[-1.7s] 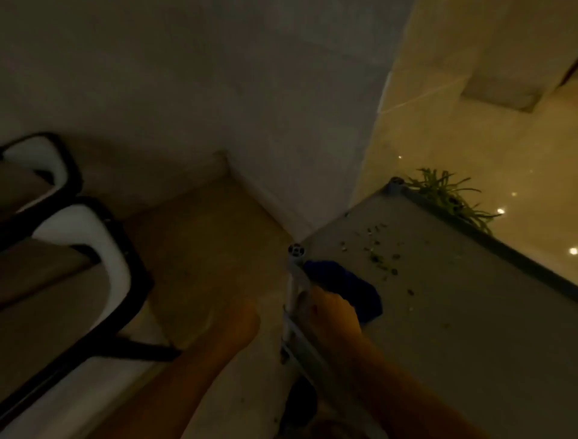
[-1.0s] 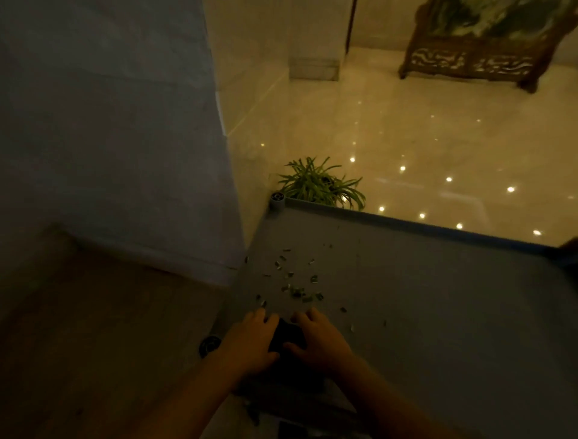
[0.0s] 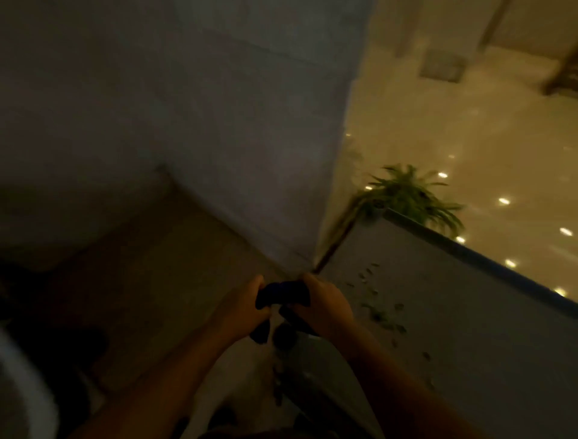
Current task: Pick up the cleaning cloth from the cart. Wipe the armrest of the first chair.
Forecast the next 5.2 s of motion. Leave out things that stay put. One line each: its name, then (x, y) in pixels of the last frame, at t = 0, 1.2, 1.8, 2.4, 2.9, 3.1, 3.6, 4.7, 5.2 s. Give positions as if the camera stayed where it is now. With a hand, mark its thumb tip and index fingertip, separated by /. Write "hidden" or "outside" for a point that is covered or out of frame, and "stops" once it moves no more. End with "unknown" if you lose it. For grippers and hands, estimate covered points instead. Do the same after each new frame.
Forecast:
dark blue cleaning cloth: (283, 297) (52, 412) (49, 386) (11, 331) outside outside outside (58, 393) (21, 332)
left hand: (266, 307)/(260, 300) (35, 407)/(34, 411) (28, 390)/(25, 393) outside outside outside outside (41, 404)/(43, 401) (5, 339)/(5, 342)
right hand: (289, 302)/(301, 294) (47, 399)/(67, 380) (46, 374)/(66, 356) (15, 326)/(29, 314) outside outside outside (50, 387)/(58, 375) (17, 324)/(29, 316)

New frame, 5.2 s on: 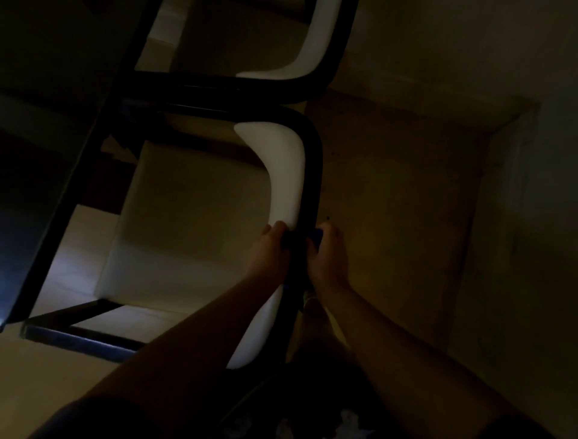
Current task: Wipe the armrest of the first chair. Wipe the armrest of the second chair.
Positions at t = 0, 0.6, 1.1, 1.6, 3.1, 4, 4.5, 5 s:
dark blue cleaning cloth: (302, 244) (314, 132) (315, 188) (321, 260) (440, 97) (336, 53) (354, 4) outside
left hand: (290, 237)/(287, 239) (301, 128)/(302, 128) (295, 180)/(302, 178) (291, 248)/(298, 242) (417, 98)/(430, 93) (322, 53)/(317, 52) outside outside
right hand: (307, 235)/(316, 230) (319, 127)/(325, 125) (323, 181)/(331, 174) (333, 255)/(337, 248) (455, 86)/(456, 89) (340, 47)/(346, 45) outside/(363, 3) outside

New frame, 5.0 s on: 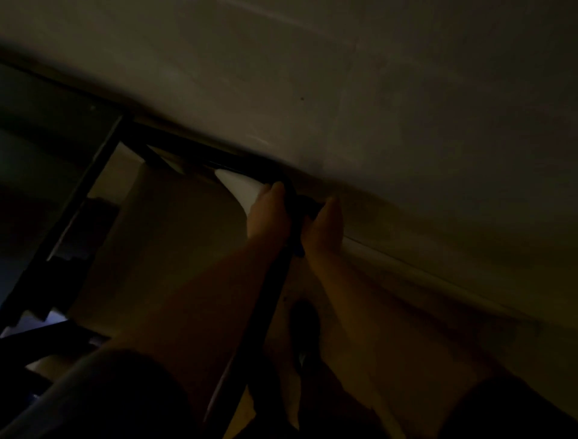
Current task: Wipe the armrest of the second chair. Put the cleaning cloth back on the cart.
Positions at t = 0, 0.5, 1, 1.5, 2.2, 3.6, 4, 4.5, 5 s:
dark blue cleaning cloth: (301, 211) (297, 192) (254, 325) outside (236, 374) (217, 274) outside outside outside
left hand: (286, 198)/(285, 199) (287, 181)/(289, 180) (236, 318)/(237, 321) outside (215, 373)/(217, 363) (193, 280)/(194, 282) outside outside outside
right hand: (304, 210)/(328, 200) (300, 195)/(316, 183) (261, 322)/(284, 301) outside/(217, 426) (236, 372)/(251, 363) (227, 264)/(229, 250) outside outside outside

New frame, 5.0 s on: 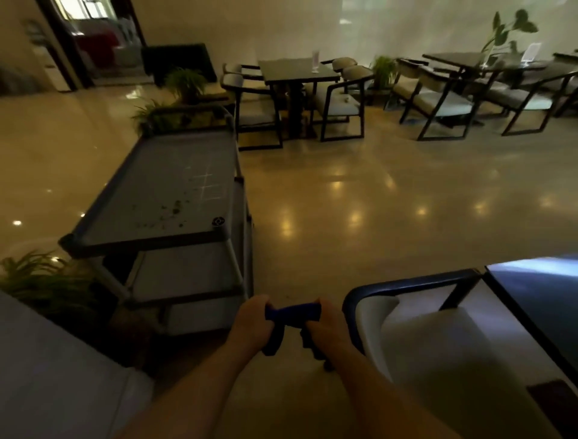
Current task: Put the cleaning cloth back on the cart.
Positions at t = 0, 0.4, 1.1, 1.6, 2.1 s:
dark blue cleaning cloth: (293, 318) (250, 286) (210, 194) (212, 203) (221, 207)
left hand: (268, 314)/(269, 317) (228, 289)/(230, 286) (200, 199)/(195, 197) (209, 214)/(205, 209) (219, 218)/(215, 214)
right hand: (310, 319)/(308, 316) (261, 284)/(263, 284) (214, 192)/(217, 188) (214, 199)/(210, 194) (223, 201)/(216, 201)

